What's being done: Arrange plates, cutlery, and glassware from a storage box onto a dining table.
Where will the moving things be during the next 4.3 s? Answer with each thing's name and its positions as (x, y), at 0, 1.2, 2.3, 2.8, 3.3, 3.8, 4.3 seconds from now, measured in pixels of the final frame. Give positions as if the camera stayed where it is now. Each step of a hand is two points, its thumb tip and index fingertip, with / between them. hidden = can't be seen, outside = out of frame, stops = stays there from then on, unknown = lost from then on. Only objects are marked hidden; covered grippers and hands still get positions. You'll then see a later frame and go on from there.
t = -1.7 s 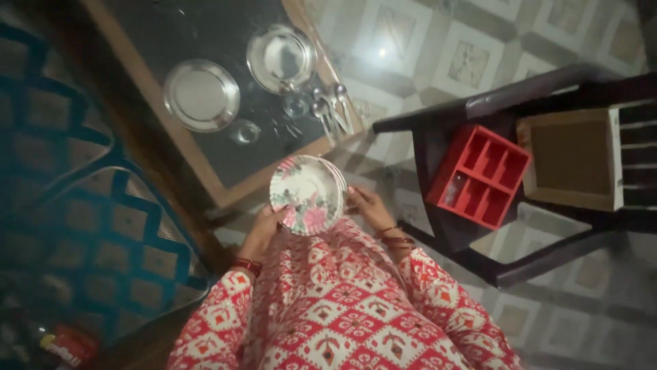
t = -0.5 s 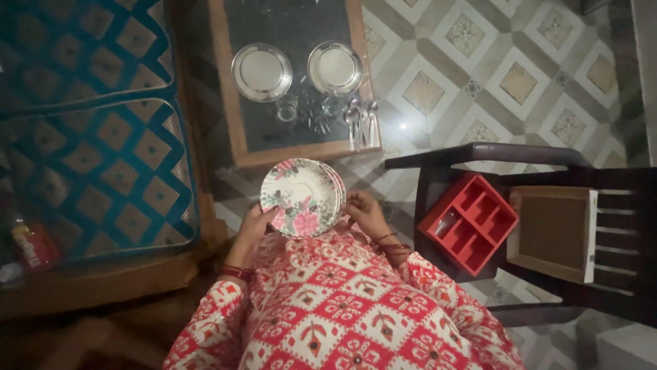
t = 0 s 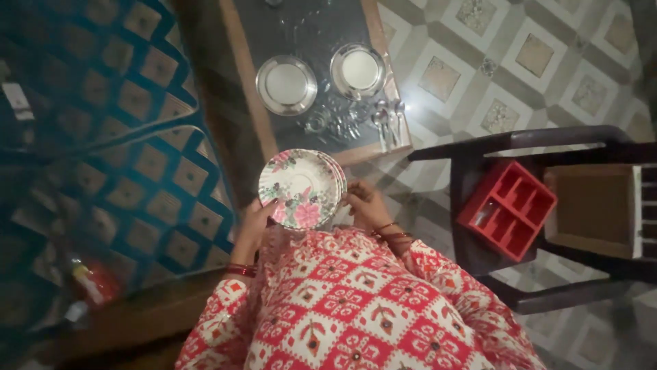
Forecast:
stack of floral plates: (301, 189) (289, 175) (262, 159) (257, 160) (260, 147) (253, 147) (249, 149)
floral plate with white underside: hidden hidden (325, 173) (330, 167) (335, 176) (330, 191) (332, 185)
left hand: (277, 201)/(280, 194) (262, 186)/(265, 177) (237, 169)/(243, 160) (231, 167)/(236, 159) (232, 155)/(237, 148) (226, 159)/(230, 150) (222, 155)/(224, 144)
right hand: (346, 196)/(345, 189) (334, 183)/(336, 174) (351, 188)/(361, 174) (352, 191)/(351, 185) (349, 208)/(350, 195) (339, 218)/(341, 216) (347, 211)/(349, 202)

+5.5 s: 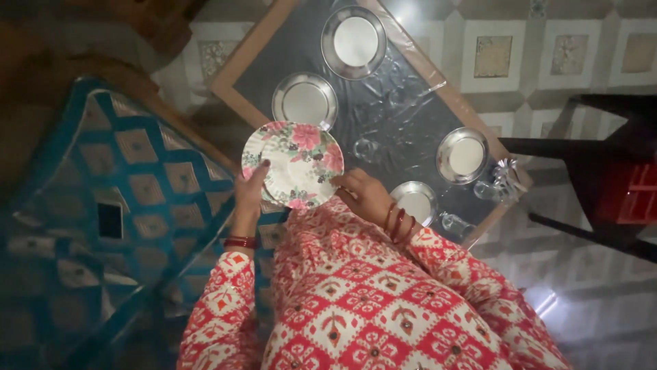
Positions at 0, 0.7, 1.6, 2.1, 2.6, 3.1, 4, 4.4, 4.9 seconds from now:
stack of floral plates: (279, 175) (270, 166) (274, 179) (273, 183) (266, 173) (267, 183) (265, 183) (272, 182) (282, 174)
floral plate with white underside: (294, 163) (281, 154) (285, 166) (280, 168) (317, 129) (305, 108) (298, 107) (292, 103) (292, 102)
left hand: (265, 163)/(262, 154) (249, 165)/(251, 161) (256, 168)/(256, 167) (253, 172)/(250, 171) (247, 174)/(241, 172) (247, 186)/(241, 179) (245, 187)/(235, 188) (248, 185)/(244, 184) (256, 174)/(253, 173)
right hand: (338, 192)/(334, 182) (346, 177)/(343, 166) (327, 176)/(325, 171) (320, 188)/(313, 170) (350, 153)/(353, 152) (334, 114)/(327, 116) (324, 105)/(326, 108) (319, 106)/(318, 101) (313, 209)/(301, 188)

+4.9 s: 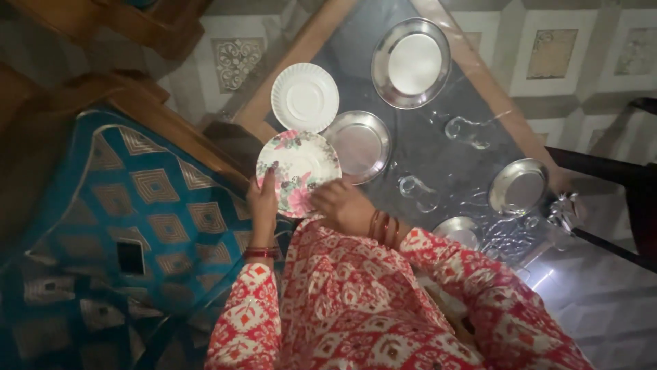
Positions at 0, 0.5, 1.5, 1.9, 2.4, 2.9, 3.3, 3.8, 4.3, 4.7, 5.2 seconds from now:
stack of floral plates: (298, 173) (312, 183) (298, 173) (300, 175) (300, 178) (307, 186) (312, 185) (323, 201) (353, 200) (364, 212) (365, 216)
floral plate with white underside: hidden (319, 186) (388, 75) (403, 68) (416, 76) (402, 52) (387, 44) stops
left hand: (270, 172)/(269, 169) (269, 169)/(273, 164) (270, 157)/(273, 163) (273, 158)/(275, 164) (274, 159)/(275, 167) (281, 165)/(284, 171) (275, 164)/(281, 163) (290, 175)/(297, 178) (320, 179)/(322, 170) (336, 181)/(340, 178) (340, 177)/(345, 176)
right hand: (322, 218)/(311, 195) (338, 235)/(327, 222) (397, 93)/(401, 96) (410, 81)/(415, 82) (413, 108)/(417, 105) (381, 98)/(391, 101) (367, 125)/(363, 122) (355, 189)/(362, 181) (396, 220)/(403, 196) (421, 266)/(415, 248) (421, 277)/(410, 258)

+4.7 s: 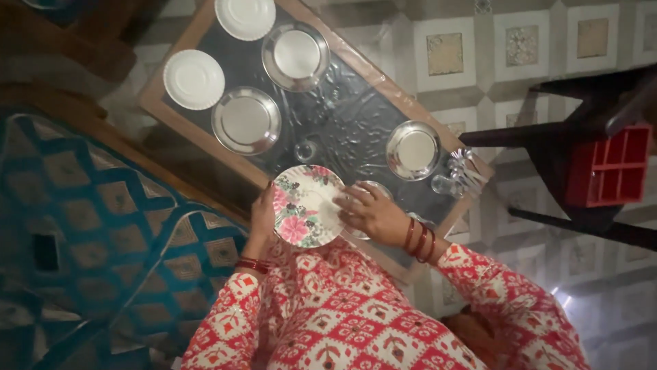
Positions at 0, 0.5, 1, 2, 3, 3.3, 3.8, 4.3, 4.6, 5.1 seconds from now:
stack of floral plates: (307, 206) (309, 208) (285, 222) (285, 234) (291, 226) (292, 228) (306, 217) (305, 221) (296, 238) (301, 233)
floral plate with white underside: hidden (309, 202) (361, 144) (308, 159) (309, 161) (300, 162) stops
floral plate with white underside: hidden hidden hidden hidden hidden hidden (306, 217) (306, 219) (326, 203) (349, 97)
left hand: (270, 187)/(276, 183) (272, 182)/(279, 180) (260, 205)/(263, 209) (262, 224)/(262, 227) (268, 215)/(267, 218) (265, 214)/(268, 217) (273, 202)/(277, 205) (279, 204)/(279, 205) (276, 209)/(277, 213) (278, 218)/(278, 221)
right hand: (352, 227)/(341, 214) (353, 236)/(338, 223) (392, 184)/(393, 176) (332, 166)/(331, 170) (332, 160)/(333, 156) (330, 159)/(329, 153) (336, 203)/(335, 199) (346, 212)/(343, 208) (359, 196)/(357, 194) (357, 118)/(359, 115)

